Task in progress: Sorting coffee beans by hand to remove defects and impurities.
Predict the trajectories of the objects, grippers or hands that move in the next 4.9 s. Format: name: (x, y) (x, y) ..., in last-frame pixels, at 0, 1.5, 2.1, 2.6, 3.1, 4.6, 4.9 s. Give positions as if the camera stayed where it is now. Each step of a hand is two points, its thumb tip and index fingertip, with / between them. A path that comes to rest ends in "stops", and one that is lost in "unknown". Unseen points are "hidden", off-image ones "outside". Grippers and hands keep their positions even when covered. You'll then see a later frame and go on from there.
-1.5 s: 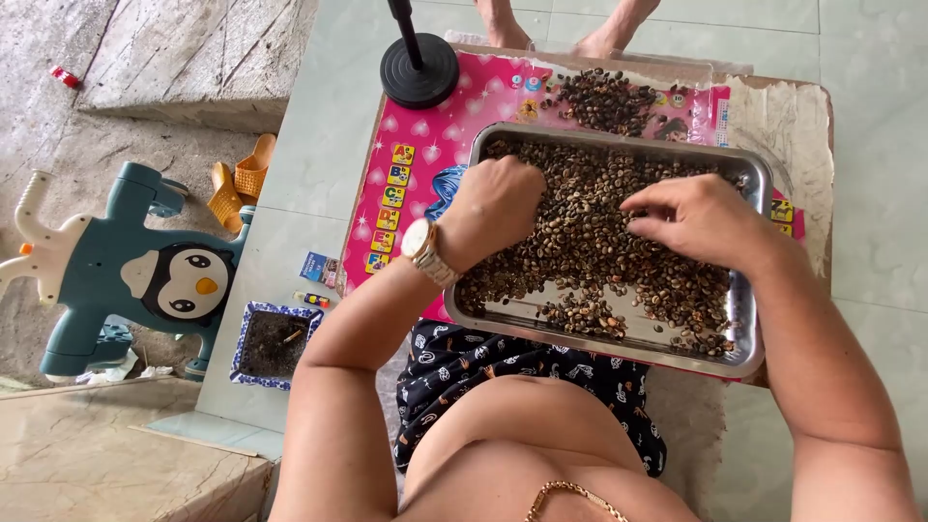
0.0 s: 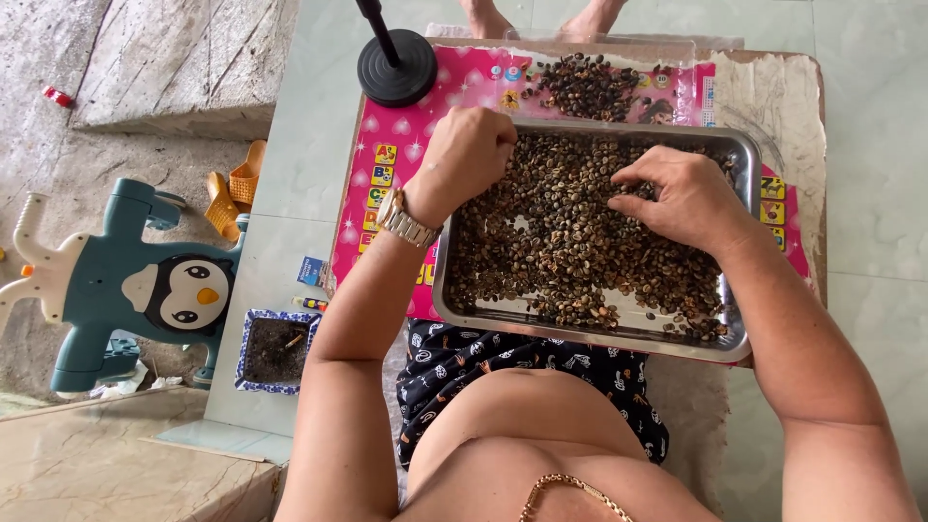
left hand: (506, 146)/(515, 148) (551, 153)/(549, 171) (562, 203)/(552, 211) (484, 173)/(477, 173) (557, 229)/(550, 232) (507, 155)/(517, 152) (494, 138)/(505, 139)
right hand: (612, 196)/(617, 179) (455, 467)/(470, 473) (600, 231)/(605, 205) (657, 166)/(662, 158) (620, 202)/(613, 200) (609, 158)/(602, 144) (608, 157)/(605, 147)

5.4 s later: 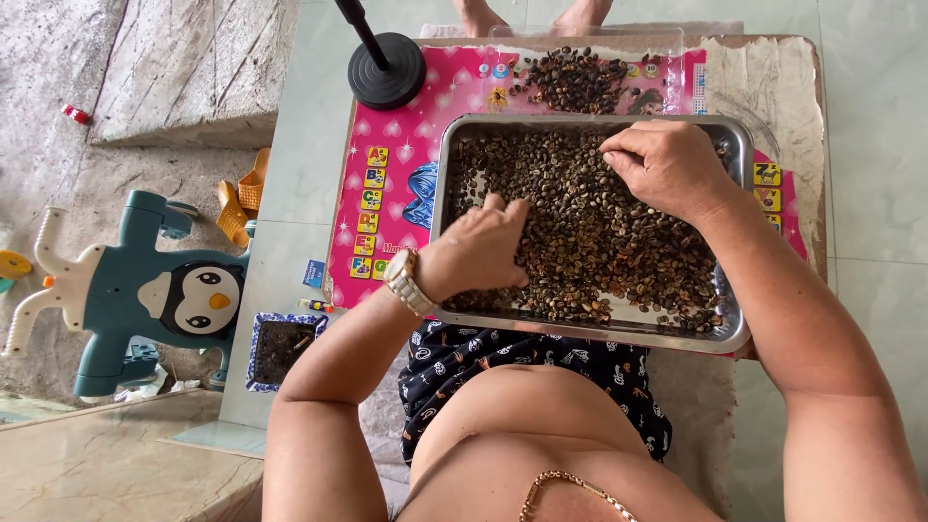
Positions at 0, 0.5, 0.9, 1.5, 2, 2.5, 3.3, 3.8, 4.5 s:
left hand: (521, 273)/(520, 210) (485, 216)/(492, 221) (495, 317)/(486, 303) (493, 160)/(494, 162) (536, 178)/(544, 170) (522, 172)/(529, 161) (369, 367)/(395, 380) (235, 314)/(262, 315) (206, 309)/(217, 309)
right hand: (611, 157)/(606, 151) (615, 152)/(611, 150) (624, 145)/(613, 141) (624, 157)/(608, 153) (568, 195)/(571, 182) (570, 179)/(582, 180) (584, 165)/(578, 164) (562, 193)/(566, 194) (565, 200)/(567, 194)

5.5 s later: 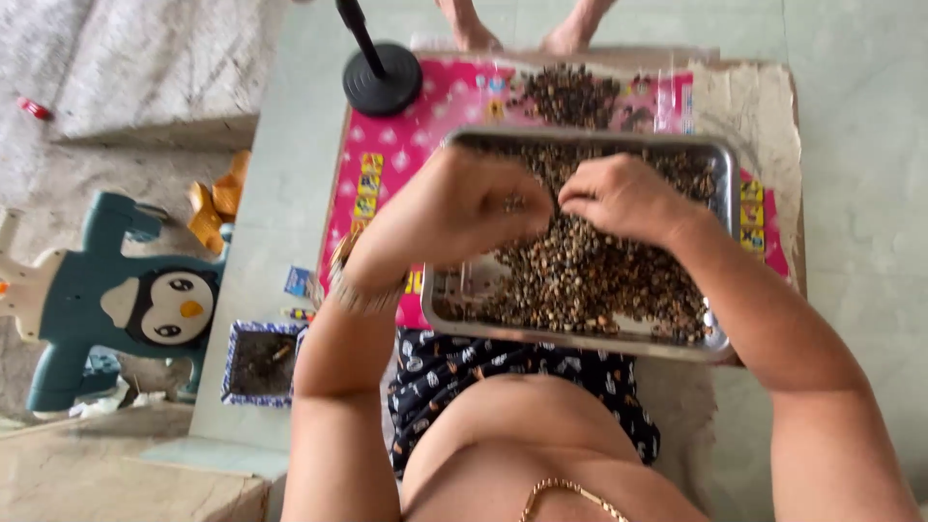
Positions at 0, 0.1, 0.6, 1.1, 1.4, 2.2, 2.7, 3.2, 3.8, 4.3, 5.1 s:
left hand: (532, 232)/(537, 217) (537, 183)/(539, 174) (555, 187)/(556, 180) (535, 150)/(529, 163) (540, 189)/(539, 178) (568, 220)/(570, 217) (537, 177)/(550, 174) (510, 201)/(505, 197) (538, 178)/(542, 189) (569, 270)/(573, 267) (590, 218)/(578, 223)
right hand: (570, 203)/(565, 206) (575, 191)/(568, 189) (587, 197)/(584, 193) (578, 164)/(572, 160) (579, 165)/(575, 171) (639, 164)/(627, 159) (620, 188)/(612, 183) (613, 191)/(608, 188) (605, 245)/(601, 244) (665, 149)/(660, 157) (644, 189)/(638, 190)

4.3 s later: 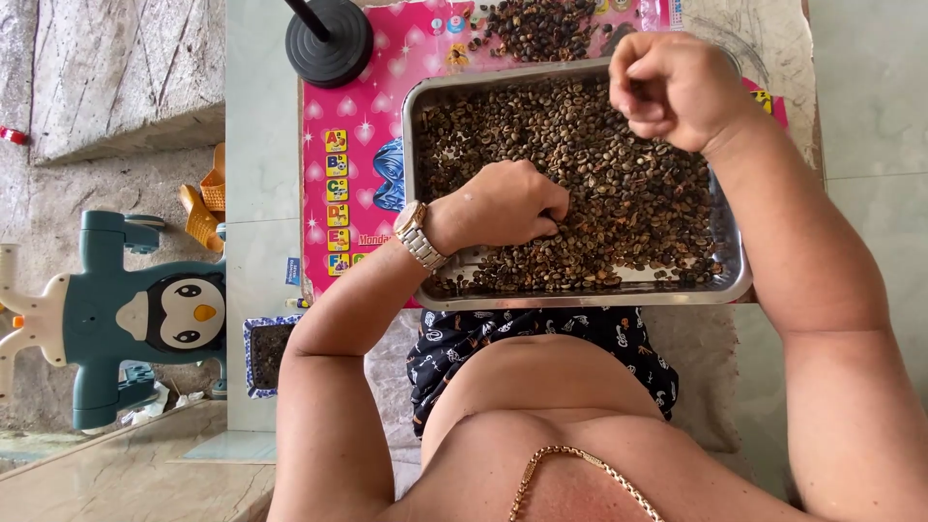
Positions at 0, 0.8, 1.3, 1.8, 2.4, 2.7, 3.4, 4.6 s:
left hand: (546, 226)/(550, 222) (558, 167)/(546, 175) (576, 181)/(577, 179) (517, 68)/(510, 98) outside (510, 67)/(517, 65) (525, 175)/(524, 168) (511, 132)/(509, 122)
right hand: (630, 74)/(624, 85) (619, 124)/(614, 126) (607, 129)/(598, 125) (621, 69)/(620, 82) (616, 75)/(610, 81) (599, 0)/(595, 11) (570, 176)/(565, 167) (563, 132)/(557, 127)

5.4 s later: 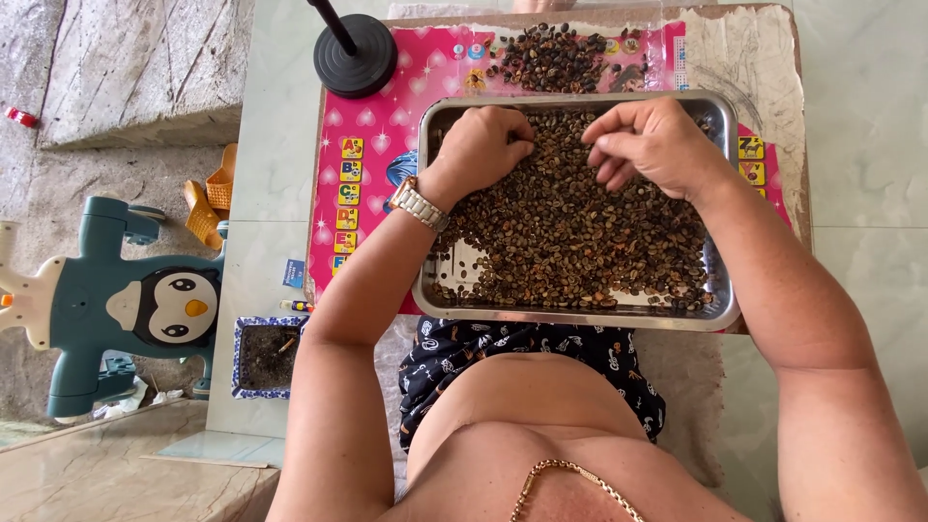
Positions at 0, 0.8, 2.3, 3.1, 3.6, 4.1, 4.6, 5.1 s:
left hand: (521, 146)/(526, 139) (526, 152)/(518, 160) (533, 192)/(534, 179) (487, 146)/(488, 140) (475, 115)/(486, 118) (484, 137)/(490, 138) (522, 164)/(526, 155) (498, 132)/(505, 140)
right hand: (602, 142)/(589, 140) (611, 146)/(603, 136) (591, 175)/(596, 172) (589, 154)/(594, 145) (589, 180)/(583, 170) (588, 165)/(581, 151) (589, 161)/(587, 161) (632, 121)/(626, 118)

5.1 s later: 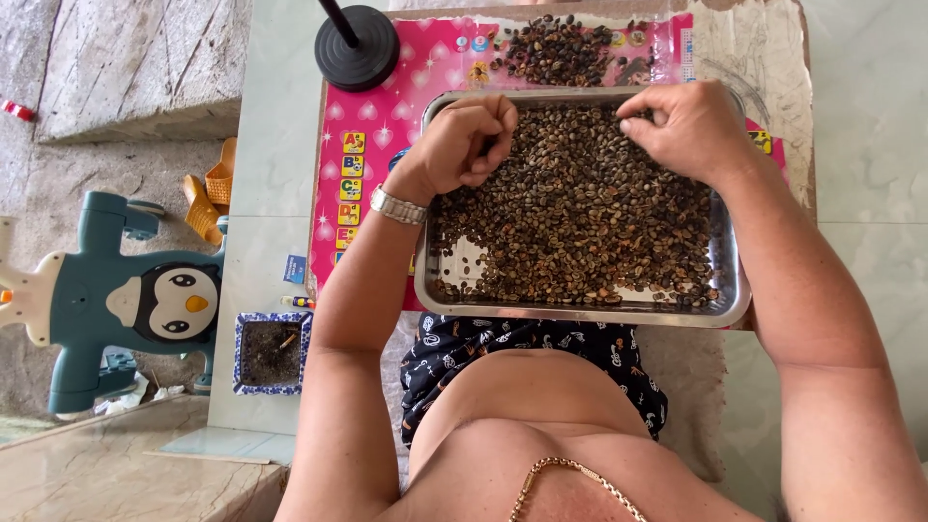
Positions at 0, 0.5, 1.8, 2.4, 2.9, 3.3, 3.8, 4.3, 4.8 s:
left hand: (497, 129)/(504, 137) (521, 152)/(514, 156) outside/(570, 1) (538, 266)/(537, 274) (511, 131)/(525, 130) (513, 156)/(525, 148) (529, 155)/(523, 152) (505, 108)/(511, 111) (487, 77)/(524, 104)
right hand: (632, 117)/(626, 114) (616, 158)/(612, 158) (596, 15)/(605, 41) (581, 259)/(572, 259) (621, 149)/(611, 133) (602, 161)/(599, 144) (613, 146)/(620, 123) (613, 139)/(612, 117) (607, 173)/(603, 156)

